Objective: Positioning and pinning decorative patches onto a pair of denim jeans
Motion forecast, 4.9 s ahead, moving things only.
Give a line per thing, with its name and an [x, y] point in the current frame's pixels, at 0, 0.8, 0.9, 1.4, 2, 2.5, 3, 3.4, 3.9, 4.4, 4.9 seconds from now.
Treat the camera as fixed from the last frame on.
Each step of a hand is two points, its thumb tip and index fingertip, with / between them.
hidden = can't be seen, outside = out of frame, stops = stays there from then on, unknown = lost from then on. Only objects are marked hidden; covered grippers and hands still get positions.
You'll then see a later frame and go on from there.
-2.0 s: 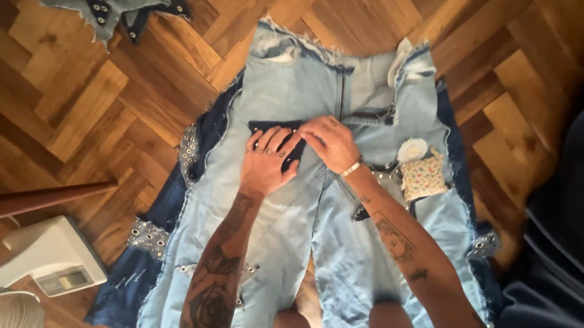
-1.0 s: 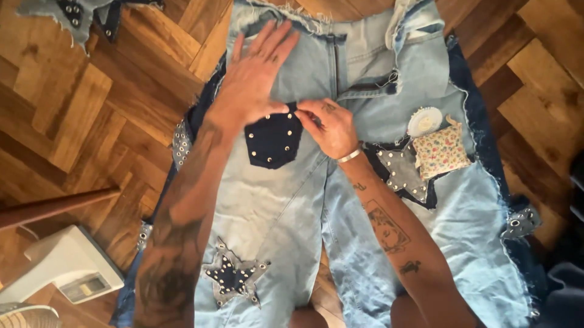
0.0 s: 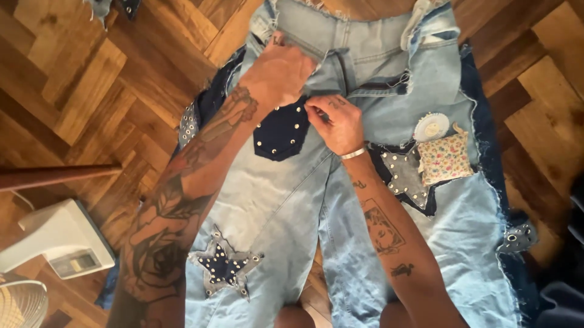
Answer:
left hand: [296, 81]/[297, 81] [290, 103]/[294, 95] [295, 118]/[295, 93] [293, 117]/[296, 88] [294, 116]/[296, 93] [294, 115]/[295, 91] [295, 116]/[295, 92] [295, 117]/[296, 92] [296, 116]/[295, 92] [300, 115]/[291, 95] [305, 127]/[291, 104]

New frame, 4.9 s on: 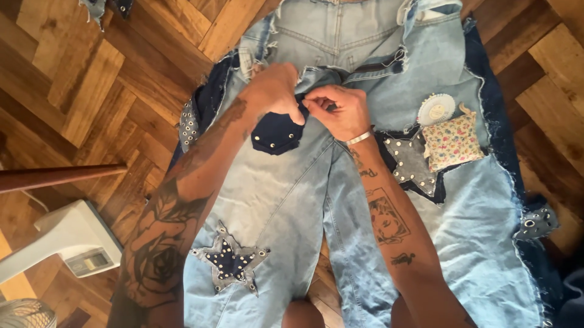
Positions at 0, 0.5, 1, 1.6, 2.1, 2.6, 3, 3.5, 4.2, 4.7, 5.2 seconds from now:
light blue denim jeans: [332, 148] [332, 148] [333, 148] [332, 150] [349, 153] stops
left hand: [297, 121]/[282, 98] [301, 116]/[291, 98] [303, 113]/[297, 99] [298, 116]/[288, 88] [293, 130]/[295, 102] [281, 130]/[282, 104] [266, 128]/[261, 104] [278, 115]/[258, 115] [263, 116]/[247, 118] [263, 118]/[256, 118] [263, 125]/[256, 113]
right hand: [308, 103]/[309, 98] [306, 100]/[309, 98] [305, 99]/[311, 98] [309, 92]/[308, 97] [304, 99]/[302, 90] [299, 102]/[295, 93] [295, 114]/[294, 96] [295, 112]/[293, 94] [295, 111]/[293, 95] [262, 102]/[261, 95] [256, 103]/[257, 94]

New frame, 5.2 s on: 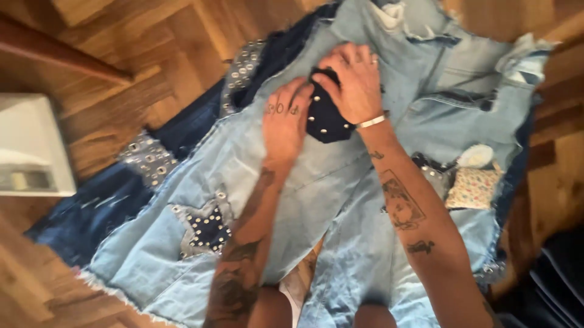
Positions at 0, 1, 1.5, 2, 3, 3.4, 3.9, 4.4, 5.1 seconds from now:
left hand: [312, 103]/[312, 86] [300, 119]/[311, 98] [301, 116]/[320, 98] [304, 113]/[323, 100] [299, 119]/[320, 99] [298, 119]/[319, 97] [295, 114]/[318, 94] [288, 115]/[311, 93] [291, 109]/[313, 90]
right hand: [317, 76]/[323, 67] [318, 77]/[327, 70] [492, 203]/[499, 198] [483, 206]/[488, 197] [478, 205]/[475, 198] [482, 202]/[489, 201] [441, 177]/[441, 177] [319, 106]/[323, 104] [318, 101]/[318, 102]

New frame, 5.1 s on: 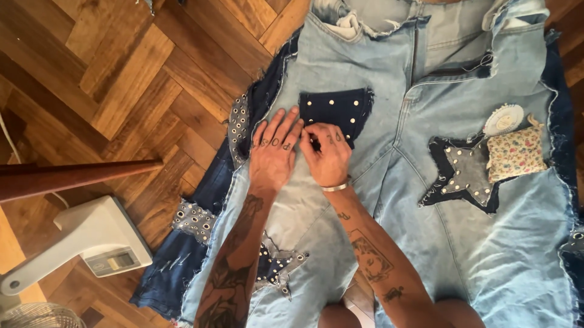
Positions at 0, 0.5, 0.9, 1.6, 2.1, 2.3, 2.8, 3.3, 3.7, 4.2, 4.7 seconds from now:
light blue denim jeans: [385, 159] [385, 159] [388, 159] [382, 169] stops
navy studded pocket patch: [338, 113] [332, 110] [331, 114] [326, 126] [323, 127] stops
left hand: [294, 141]/[304, 119] [328, 89]/[355, 18] [320, 64]/[325, 60] [302, 108]/[309, 89] [306, 94]/[303, 99] [301, 100]/[304, 102] [299, 99]/[306, 95] [299, 99]/[304, 98] [291, 109]/[304, 100] [294, 115]/[303, 105] [295, 101]/[300, 104]
right hand: [305, 129]/[306, 130] [307, 135]/[309, 132] [313, 134]/[315, 131] [313, 136]/[314, 134] [313, 137]/[315, 135] [313, 137]/[315, 136] [312, 140]/[314, 137] [310, 138]/[312, 135] [309, 138]/[313, 134] [314, 134]/[315, 133] [315, 136]/[318, 135]

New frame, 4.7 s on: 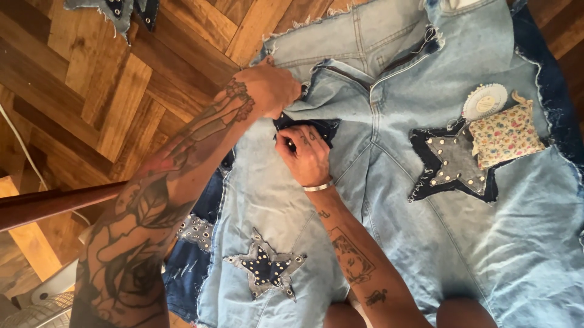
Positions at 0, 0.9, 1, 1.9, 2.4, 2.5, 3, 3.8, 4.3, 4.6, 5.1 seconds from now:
left hand: [270, 104]/[274, 106] [268, 114]/[272, 102] [267, 114]/[277, 100] [280, 59]/[296, 47] [281, 118]/[287, 84] [282, 117]/[286, 83] [301, 141]/[288, 106] [328, 141]/[336, 122] [324, 140]/[334, 121] [319, 141]/[330, 118] [317, 142]/[329, 123]
right hand: [283, 135]/[282, 133] [277, 134]/[281, 130] [277, 134]/[281, 130] [276, 135]/[277, 131] [280, 135]/[280, 133] [281, 137]/[281, 132] [343, 117]/[342, 108] [342, 103]/[343, 97] [329, 90]/[333, 94] [353, 32]/[348, 25] [330, 129]/[329, 127]

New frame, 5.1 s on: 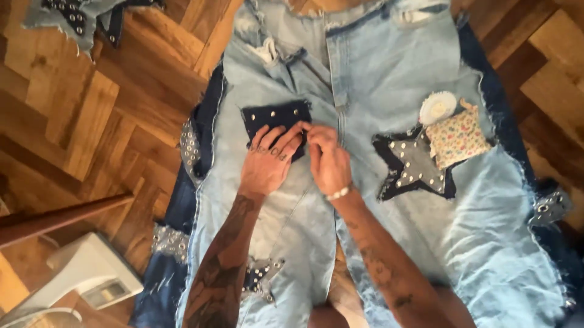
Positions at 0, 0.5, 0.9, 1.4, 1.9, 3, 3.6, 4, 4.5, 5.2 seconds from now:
light blue denim jeans: [339, 164] [339, 164] [345, 174] [343, 175] [341, 172] stops
navy studded pocket patch: [277, 123] [277, 123] [277, 123] [277, 123] [279, 141] stops
left hand: [295, 152]/[305, 133] [284, 148]/[290, 139] [300, 71]/[303, 63] [290, 96]/[303, 57] [292, 103]/[294, 77] [296, 117]/[294, 92] [303, 110]/[298, 86] [305, 109]/[298, 86] [303, 109]/[296, 90] [305, 110]/[306, 82]
right hand: [306, 140]/[306, 138] [307, 139]/[309, 136] [307, 141]/[306, 140] [307, 137]/[307, 138] [307, 137]/[306, 137] [311, 135]/[308, 132] [315, 136]/[313, 132] [310, 134]/[323, 134] [311, 136]/[325, 137] [313, 132]/[324, 131]

